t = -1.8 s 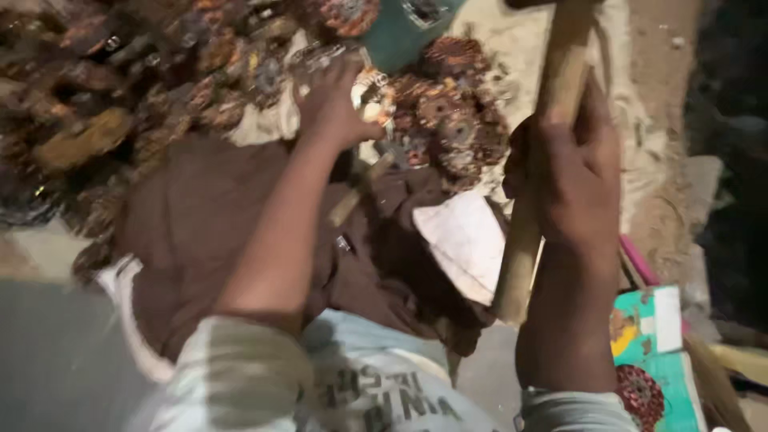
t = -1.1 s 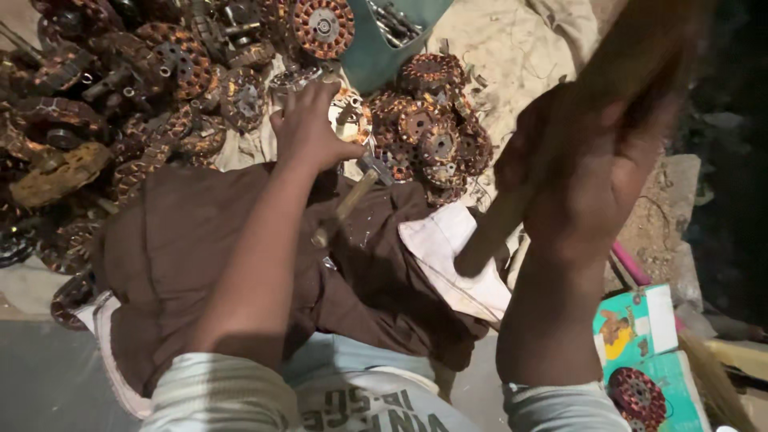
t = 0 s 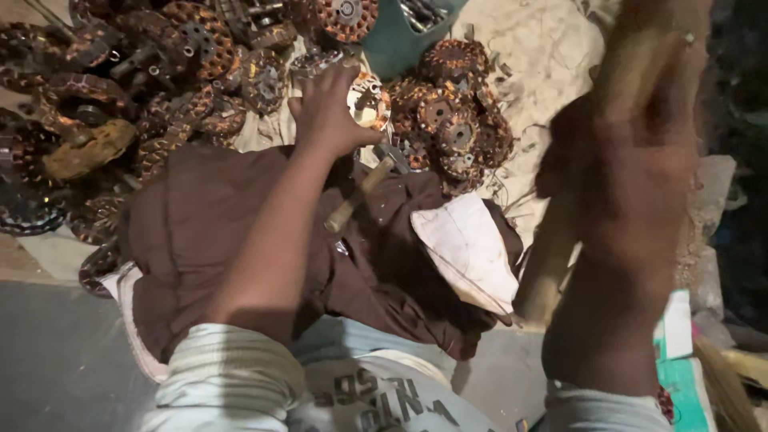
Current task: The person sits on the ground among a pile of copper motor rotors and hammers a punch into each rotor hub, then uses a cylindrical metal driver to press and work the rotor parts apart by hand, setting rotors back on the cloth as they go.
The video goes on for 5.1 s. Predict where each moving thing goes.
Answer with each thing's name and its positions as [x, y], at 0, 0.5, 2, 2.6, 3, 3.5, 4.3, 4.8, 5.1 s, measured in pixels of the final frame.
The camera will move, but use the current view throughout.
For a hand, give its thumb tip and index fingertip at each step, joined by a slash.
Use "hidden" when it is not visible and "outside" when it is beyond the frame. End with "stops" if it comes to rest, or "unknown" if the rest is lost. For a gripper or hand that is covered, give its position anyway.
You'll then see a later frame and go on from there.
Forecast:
large wooden-handled hammer: [618, 102] [479, 139] [552, 109] [527, 109] [414, 128] [417, 162] [394, 226] stops
small copper-wound rotor with white hub: [362, 102] [364, 100] [363, 102] [364, 101] [364, 102] [358, 100] [333, 82] [295, 164] [333, 216]
left hand: [378, 142]/[354, 64] [371, 139]/[353, 68] [374, 142]/[349, 67] [377, 139]/[352, 66] [376, 136]/[353, 67] [374, 137]/[350, 64] [366, 114]/[317, 38] [231, 164]/[320, 145] [351, 219]/[341, 199]
right hand: [606, 106]/[652, 42] [480, 140]/[504, 91] [522, 134]/[591, 84] [501, 147]/[557, 95] [428, 170]/[454, 111] [414, 176]/[421, 147] [376, 212]/[392, 197] [379, 215]/[397, 196] [394, 208]/[402, 195]

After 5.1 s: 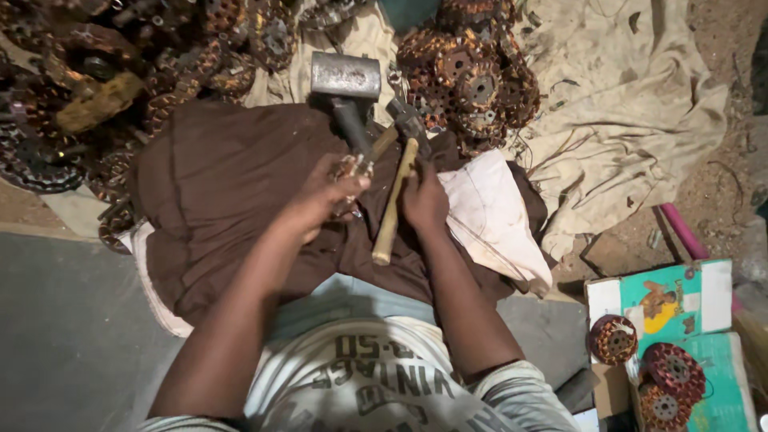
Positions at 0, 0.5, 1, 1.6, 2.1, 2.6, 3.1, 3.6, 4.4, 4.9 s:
small copper-wound rotor with white hub: [348, 182] [459, 51] [465, 42] stops
dark metal pipe driver: [350, 124] [343, 128] [336, 131] [356, 129] [438, 150] [488, 166] [483, 195] [464, 194] [412, 176] [412, 176]
brass-coloured metal shaft: hidden hidden hidden hidden hidden [387, 243] hidden hidden [392, 216] [417, 134]
left hand: [364, 181]/[354, 161] [424, 45]/[401, 17] [274, 186]/[227, 137] [269, 169]/[231, 142] [339, 165]/[398, 155] [376, 238]/[377, 215] [405, 244]/[409, 235] [386, 222]/[382, 217] [389, 228]/[386, 204] [264, 159]/[242, 134]
right hand: [410, 173]/[419, 160] [406, 172]/[417, 159] [340, 141]/[353, 126] [350, 158]/[350, 135] [460, 182]/[414, 155] [503, 183]/[487, 160] [462, 197]/[499, 181] [447, 198]/[478, 179] [400, 222]/[414, 198] [413, 148]/[447, 116]

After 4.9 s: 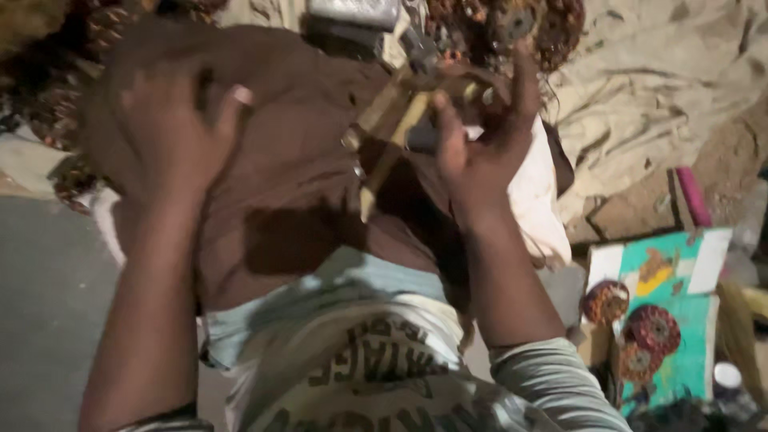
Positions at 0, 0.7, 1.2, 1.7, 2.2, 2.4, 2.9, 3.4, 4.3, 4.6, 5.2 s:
brass-coloured metal shaft: [462, 90] [383, 9] outside outside [408, 149] [405, 136] [367, 123] [353, 130] [347, 136] [341, 135] [358, 164]
left hand: [249, 101]/[218, 66] [281, 114]/[237, 82] [272, 106]/[232, 71] [268, 101]/[229, 68] [404, 142]/[426, 148] [399, 149]/[417, 139] [371, 143]/[394, 123] [367, 140]/[378, 124] [358, 146]/[365, 120] [355, 144]/[358, 112] [357, 180]/[355, 162]
right hand: [445, 103]/[499, 64] [393, 18]/outside [395, 1]/outside outside [418, 133]/[417, 97] [447, 136]/[443, 84] [396, 169]/[404, 161] [385, 149]/[396, 149] [393, 134]/[393, 134] [377, 154]/[382, 149] [363, 204]/[357, 225]

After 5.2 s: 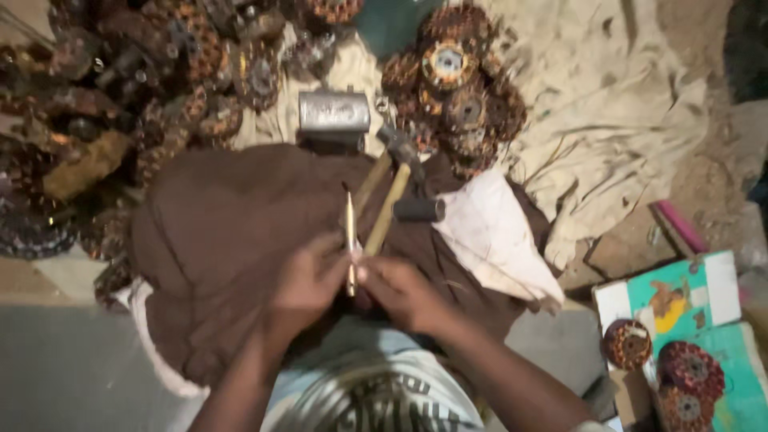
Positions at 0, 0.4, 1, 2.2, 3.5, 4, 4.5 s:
dark metal pipe driver: [419, 210] [419, 210] [419, 210] [411, 206] [412, 208] [429, 178] [363, 117]
brass-coloured metal shaft: [350, 240] [366, 213] [384, 177] hidden hidden hidden hidden
large copper-wound rotor with grey hub: hidden hidden hidden hidden [274, 71] [289, 62] [344, 71]
left hand: [350, 253]/[348, 240] [239, 241]/[271, 219] [206, 216]/[264, 194] [265, 64]/[243, 52] [270, 74]/[262, 73] [261, 70]/[254, 65] [314, 95]/[300, 74]
right hand: [358, 274]/[356, 294] [374, 232]/[381, 217] [382, 196]/[394, 176] [409, 225]/[421, 189] [408, 230]/[421, 198] [421, 191]/[432, 179] [362, 149]/[367, 136]

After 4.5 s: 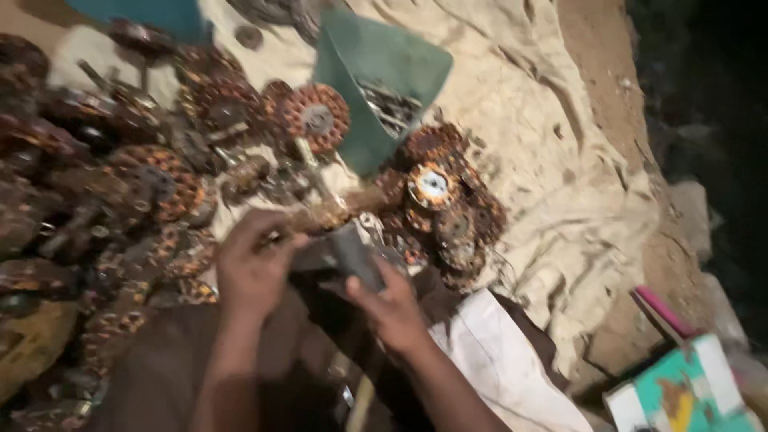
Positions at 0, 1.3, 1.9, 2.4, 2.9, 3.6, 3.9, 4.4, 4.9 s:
large wooden-handled hammer: [364, 396] [364, 396] [364, 396] [420, 352] hidden hidden hidden hidden hidden
large copper-wound rotor with grey hub: [332, 211] [372, 232] [354, 239] [345, 231] [351, 225] [349, 225] [348, 226] [347, 222] [352, 219]
left hand: [300, 238]/[285, 219] [355, 207]/[336, 186] [337, 209]/[323, 212] [338, 185]/[320, 197] [334, 181]/[319, 197] [332, 188]/[318, 191] [333, 186]/[317, 198] [329, 182]/[316, 190] [322, 187]/[320, 184]
right hand: [354, 285]/[355, 263] [377, 262]/[375, 242] [375, 289]/[411, 270] [390, 280]/[395, 270] [593, 265]/[604, 220] [453, 248]/[460, 219] [735, 260]/[753, 162] [545, 242]/[560, 171] [476, 252]/[477, 225]

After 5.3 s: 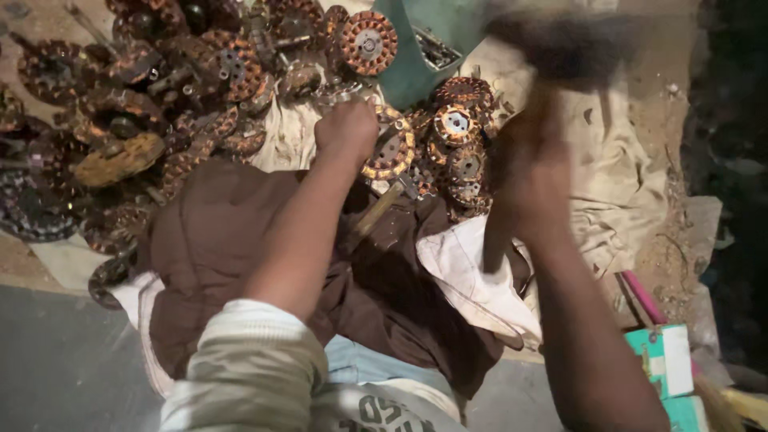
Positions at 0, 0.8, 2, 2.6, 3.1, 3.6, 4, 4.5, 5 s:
large wooden-handled hammer: [530, 138] [484, 219] [481, 316] [685, 165] [687, 193] [545, 170] [455, 204] [465, 325] [459, 322]
large copper-wound rotor with grey hub: [379, 143] [380, 143] [371, 132] [385, 135] [391, 139] [389, 141] [391, 147] [383, 136] [361, 134]
left hand: [366, 120]/[362, 122] [364, 104]/[355, 112] [363, 93]/[347, 108] [369, 96]/[362, 111] [380, 99]/[368, 117] [377, 109]/[366, 120] [374, 104]/[359, 115] [370, 107]/[355, 109] [332, 111]/[342, 116]
right hand: [522, 107]/[566, 47] [479, 196]/[469, 181] [473, 277]/[468, 282] [672, 154]/[652, 146] [719, 121]/[715, 91] [561, 161]/[567, 146] [448, 201]/[458, 169] [450, 309]/[449, 299] [437, 314]/[441, 302]

